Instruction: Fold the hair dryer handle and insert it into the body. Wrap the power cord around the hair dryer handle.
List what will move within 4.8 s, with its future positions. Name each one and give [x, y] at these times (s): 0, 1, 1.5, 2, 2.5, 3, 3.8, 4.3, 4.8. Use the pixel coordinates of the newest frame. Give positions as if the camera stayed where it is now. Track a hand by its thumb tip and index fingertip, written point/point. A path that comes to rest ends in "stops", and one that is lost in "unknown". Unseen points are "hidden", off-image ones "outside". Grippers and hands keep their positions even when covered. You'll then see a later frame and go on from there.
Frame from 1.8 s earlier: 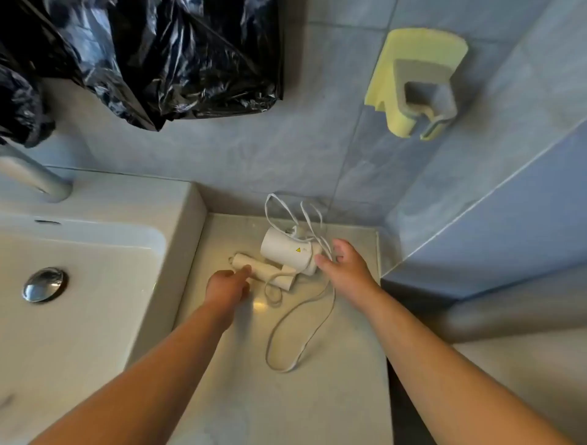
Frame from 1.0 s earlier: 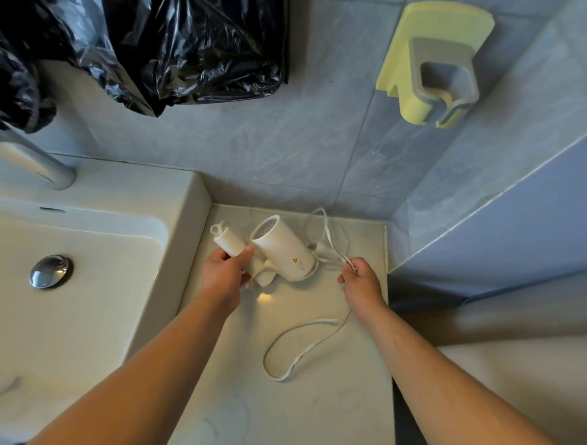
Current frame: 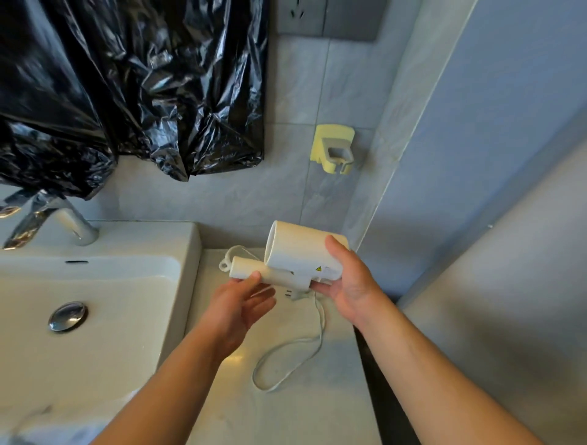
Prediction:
white corded hair dryer: [298, 257] [288, 260] [309, 266] [291, 271] [293, 285] [252, 220] [258, 238] [236, 239] [232, 289]
left hand: [258, 275]/[266, 277] [282, 281]/[272, 260] [251, 295]/[266, 253] [270, 281]/[262, 268] [264, 312]/[264, 286] [257, 252]/[261, 254] [247, 269]/[251, 275] [248, 254]/[252, 228] [216, 219]/[228, 213]
right hand: [319, 241]/[315, 242] [277, 241]/[311, 224] [305, 248]/[312, 233] [268, 253]/[303, 225] [267, 275]/[291, 240] [330, 185]/[320, 186] [273, 230]/[284, 222] [260, 227]/[263, 199] [247, 248]/[250, 244]

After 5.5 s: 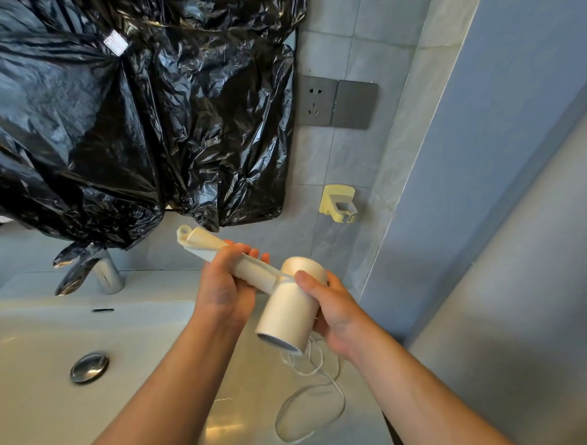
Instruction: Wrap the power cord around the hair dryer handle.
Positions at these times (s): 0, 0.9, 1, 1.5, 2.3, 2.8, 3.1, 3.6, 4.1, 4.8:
white corded hair dryer: [283, 295] [304, 294] [303, 295] [310, 322] [276, 250] [298, 309] [308, 337] [320, 346] [318, 285] [284, 274]
left hand: [250, 248]/[236, 247] [255, 299]/[282, 267] [256, 297]/[280, 270] [264, 308]/[283, 285] [232, 266]/[245, 240] [259, 296]/[275, 281] [269, 304]/[285, 289] [276, 306]/[299, 298] [272, 290]/[282, 258] [242, 286]/[260, 261]
right hand: [290, 277]/[302, 269] [302, 270]/[312, 262] [305, 268]/[308, 263] [315, 262]/[314, 264] [291, 307]/[283, 305] [310, 260]/[302, 261] [298, 269]/[299, 265] [297, 284]/[300, 284] [317, 305]/[311, 301] [286, 323]/[278, 335]

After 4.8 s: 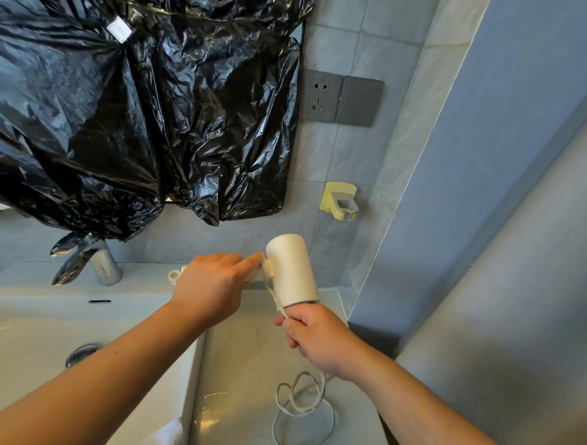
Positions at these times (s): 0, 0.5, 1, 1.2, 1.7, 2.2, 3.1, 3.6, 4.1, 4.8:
white corded hair dryer: [284, 270] [296, 313] [318, 333] [319, 332] [328, 291] [293, 249] [313, 295] [308, 334] [293, 351] [281, 383]
left hand: [241, 280]/[260, 256] [255, 305]/[279, 283] [273, 299]/[287, 290] [273, 297]/[286, 287] [280, 294]/[292, 263] [267, 278]/[267, 254] [323, 316]/[305, 273] [320, 341]/[286, 316] [313, 374]/[284, 328] [292, 406]/[272, 366]
right hand: [285, 319]/[276, 330] [297, 284]/[299, 290] [307, 277]/[308, 274] [313, 280]/[313, 281] [303, 295]/[307, 300] [313, 250]/[306, 268] [324, 274]/[319, 280] [337, 374]/[322, 301] [313, 376]/[304, 317] [323, 387]/[311, 375]

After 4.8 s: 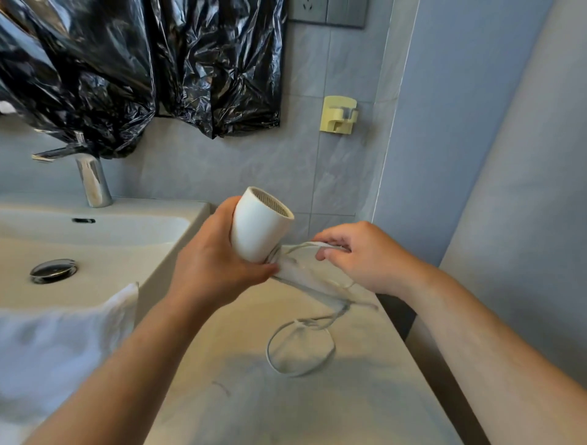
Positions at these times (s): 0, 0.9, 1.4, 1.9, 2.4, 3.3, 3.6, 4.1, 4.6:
white corded hair dryer: [266, 239] [248, 195] [244, 192] [254, 193] [241, 190] [257, 222] [259, 225] [265, 214] [245, 190]
left hand: [280, 269]/[253, 203] [276, 211]/[232, 174] [274, 205]/[231, 174] [283, 208]/[242, 171] [256, 191]/[246, 188] [260, 228]/[266, 215] [259, 254]/[260, 203] [268, 248]/[258, 189] [266, 218]/[232, 164]
right hand: [322, 252]/[306, 242] [273, 201]/[255, 193] [292, 194]/[276, 184] [307, 187]/[291, 184] [276, 202]/[268, 196] [281, 255]/[280, 228] [284, 263]/[281, 265] [287, 234]/[307, 245] [282, 222]/[263, 218]

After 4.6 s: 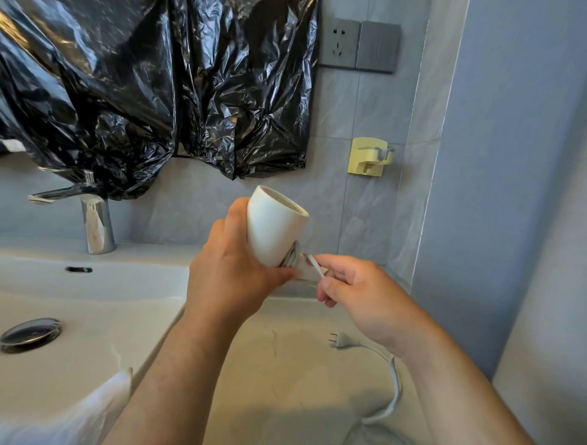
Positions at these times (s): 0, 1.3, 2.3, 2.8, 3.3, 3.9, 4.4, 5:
white corded hair dryer: [278, 239] [259, 226] [285, 266] [309, 290] [288, 245] [258, 221] [289, 241] [292, 264]
left hand: [304, 274]/[264, 207] [294, 241]/[250, 208] [295, 262]/[290, 247] [321, 344]/[317, 230] [313, 283]/[266, 177] [306, 236]/[211, 177] [302, 251]/[283, 218] [310, 280]/[285, 229]
right hand: [322, 280]/[300, 274] [303, 258]/[293, 234] [297, 294]/[320, 291] [344, 312]/[351, 308] [350, 281]/[340, 282] [323, 256]/[308, 245] [301, 292]/[304, 260] [305, 309]/[302, 261]

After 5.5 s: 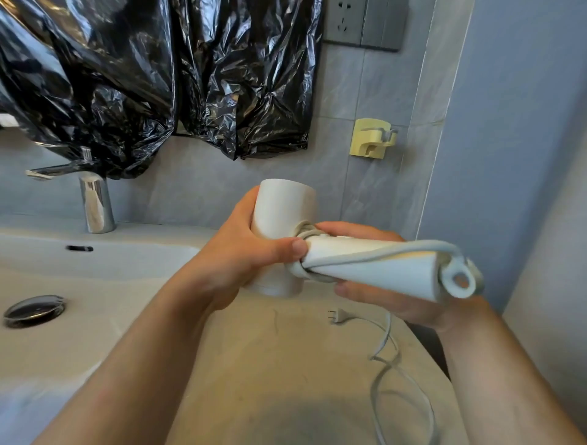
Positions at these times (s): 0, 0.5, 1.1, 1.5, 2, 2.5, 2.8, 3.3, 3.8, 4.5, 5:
white corded hair dryer: [293, 239] [305, 249] [303, 233] [291, 203] [249, 194] [275, 220] [273, 241] [274, 250] [282, 248] [287, 231] [284, 211]
left hand: [312, 258]/[295, 204] [325, 303]/[300, 173] [322, 283]/[290, 158] [313, 253]/[266, 141] [294, 216]/[192, 145] [284, 225]/[273, 201] [293, 234]/[289, 233] [297, 241]/[295, 236] [291, 245]/[295, 241] [303, 265]/[273, 159] [309, 253]/[256, 146]
right hand: [334, 288]/[315, 235] [338, 275]/[337, 279] [346, 245]/[333, 242] [338, 232]/[330, 219] [298, 243]/[299, 247] [302, 246]/[301, 224] [296, 260]/[299, 240] [298, 270]/[311, 244] [311, 258]/[310, 242] [329, 263]/[320, 250] [338, 232]/[328, 244]

